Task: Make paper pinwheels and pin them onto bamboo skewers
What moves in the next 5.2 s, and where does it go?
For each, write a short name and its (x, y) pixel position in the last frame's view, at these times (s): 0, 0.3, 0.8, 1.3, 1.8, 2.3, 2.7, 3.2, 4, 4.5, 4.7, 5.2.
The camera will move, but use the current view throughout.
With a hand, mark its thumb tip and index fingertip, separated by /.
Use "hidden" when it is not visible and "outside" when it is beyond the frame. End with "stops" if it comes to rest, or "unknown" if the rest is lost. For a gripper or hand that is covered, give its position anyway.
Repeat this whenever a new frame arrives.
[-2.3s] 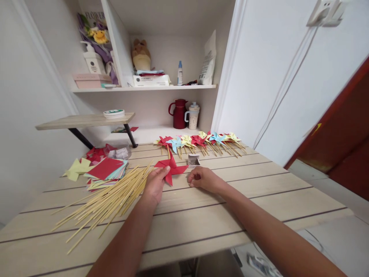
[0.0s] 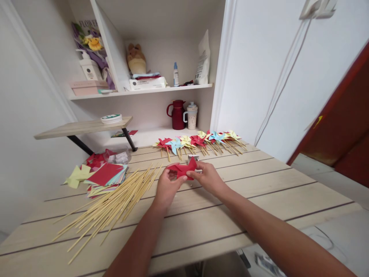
red paper pinwheel: (183, 168) (184, 168) (184, 169) (183, 169) (177, 170) (169, 168) (169, 168) (168, 168) (168, 169) (165, 166) (166, 167) (172, 166)
small metal pin: hidden hidden hidden hidden hidden (190, 181) (190, 181) (191, 183) (188, 176) (175, 166) (178, 166) (177, 172)
left hand: (187, 177)/(179, 165) (184, 176)/(181, 172) (185, 175)/(182, 176) (184, 174)/(183, 173) (180, 172)/(178, 173) (170, 170)/(167, 172) (170, 170)/(167, 171) (170, 170)/(167, 171) (170, 170)/(168, 173) (167, 167)/(165, 170) (168, 167)/(166, 170) (173, 170)/(173, 171)
right hand: (188, 172)/(186, 174) (188, 171)/(187, 173) (187, 172)/(185, 172) (186, 172)/(184, 173) (187, 169)/(189, 172) (196, 182)/(193, 182) (197, 185)/(193, 185) (196, 187)/(193, 187) (191, 176)/(190, 179) (177, 165)/(178, 167) (179, 167)/(181, 168) (178, 171)/(179, 175)

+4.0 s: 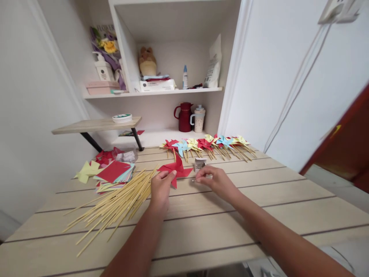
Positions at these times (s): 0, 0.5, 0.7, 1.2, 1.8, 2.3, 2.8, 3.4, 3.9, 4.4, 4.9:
red paper pinwheel: (175, 170) (172, 167) (173, 168) (180, 167) (181, 167) stops
small metal pin: (195, 178) (184, 167) (186, 168) (185, 174) hidden hidden hidden hidden hidden hidden hidden
left hand: (177, 171)/(175, 174) (174, 168)/(172, 170) (175, 169)/(173, 171) (181, 171)/(180, 173) (182, 172)/(182, 175) (183, 172)/(184, 174) (182, 172)/(183, 174) stops
right hand: (198, 179)/(197, 181) (185, 167)/(186, 168) (187, 168)/(188, 170) (185, 173)/(187, 177) (187, 174)/(189, 176) (188, 174)/(189, 176) (187, 173)/(190, 177) (188, 173)/(190, 178) (187, 171)/(188, 166) (185, 172)/(185, 161) (186, 171)/(185, 172)

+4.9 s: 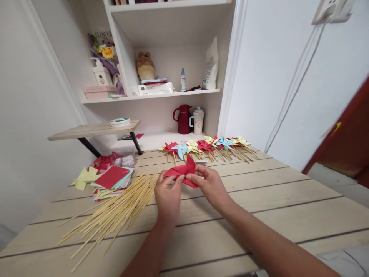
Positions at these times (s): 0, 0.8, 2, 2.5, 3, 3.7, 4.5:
red paper pinwheel: (184, 171) (187, 173) (190, 178) (191, 184) (190, 184) (201, 168) (196, 172)
left hand: (181, 175)/(184, 175) (182, 176)/(184, 176) (182, 179)/(186, 177) (180, 183)/(190, 180) (183, 181)/(190, 178) (180, 177)/(177, 162) (156, 177)/(159, 178)
right hand: (187, 175)/(186, 176) (188, 174)/(185, 177) (191, 177)/(192, 176) (195, 178)/(192, 179) (196, 178)/(191, 180) (201, 169)/(200, 169) (195, 173)/(195, 176)

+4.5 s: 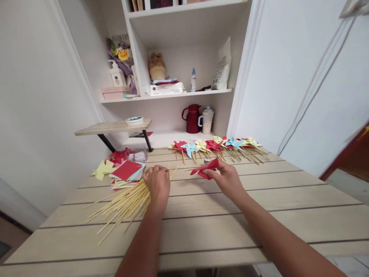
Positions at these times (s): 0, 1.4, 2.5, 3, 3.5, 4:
red paper pinwheel: (205, 169) (207, 160) (211, 180) stops
bamboo skewer: (172, 174) (191, 177) (197, 171) (198, 172) (190, 171) (186, 164)
left hand: (166, 172)/(169, 173) (191, 177)/(193, 178) (196, 174)/(198, 172) (199, 173)/(200, 175) (191, 168)/(196, 167) (187, 166)/(190, 163)
right hand: (204, 169)/(204, 172) (208, 162)/(207, 159) (219, 175)/(213, 175) stops

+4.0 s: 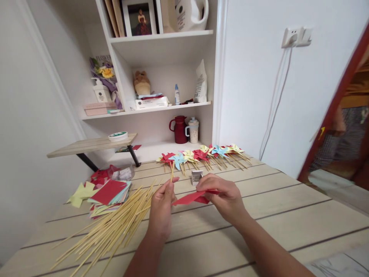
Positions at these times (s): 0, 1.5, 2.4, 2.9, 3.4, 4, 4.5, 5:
red paper pinwheel: (195, 198) (194, 194) (206, 179) (205, 179) (188, 207) (177, 230) (179, 215) (180, 210)
bamboo skewer: (171, 180) (167, 196) (171, 199) (172, 202) (171, 202) (168, 204) (167, 195) (170, 191)
left hand: (171, 182)/(176, 178) (167, 183)/(169, 188) (165, 194)/(160, 186) (167, 200)/(161, 185) (166, 199)/(162, 183) (170, 196)/(166, 184) (161, 181)/(162, 184) (175, 193)/(177, 188)
right hand: (202, 190)/(197, 193) (200, 190)/(195, 193) (204, 179)/(205, 178) (204, 179)/(205, 178) (188, 207)/(189, 207) (177, 229)/(183, 226) (179, 215)/(179, 212) (180, 211)/(178, 205)

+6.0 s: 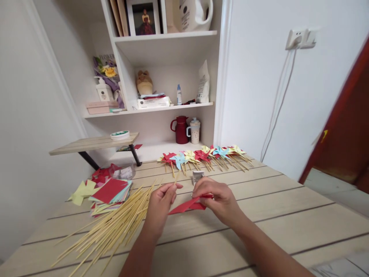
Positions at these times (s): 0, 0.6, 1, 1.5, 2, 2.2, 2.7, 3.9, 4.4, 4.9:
red paper pinwheel: (191, 205) (193, 202) (193, 201) (194, 201) (195, 201) (194, 200) (195, 199) (196, 200) (196, 201) (198, 193)
bamboo skewer: (175, 182) (185, 188) (184, 189) (176, 187) (179, 185) (181, 187) (188, 189) (183, 187) (176, 199) (165, 174)
left hand: (177, 184)/(182, 187) (184, 193)/(187, 190) (181, 194)/(181, 190) (178, 190)/(176, 190) (180, 188)/(181, 193) (182, 188)/(185, 197) (188, 191)/(186, 207) (183, 190)/(183, 204) (177, 207)/(178, 215) (169, 174)/(170, 178)
right hand: (198, 196)/(193, 199) (201, 193)/(195, 195) (202, 193)/(196, 194) (202, 193)/(196, 195) (201, 193)/(197, 195) (202, 193)/(197, 195) (203, 192)/(198, 193) (204, 192)/(199, 194) (201, 194)/(197, 196) (199, 189)/(199, 190)

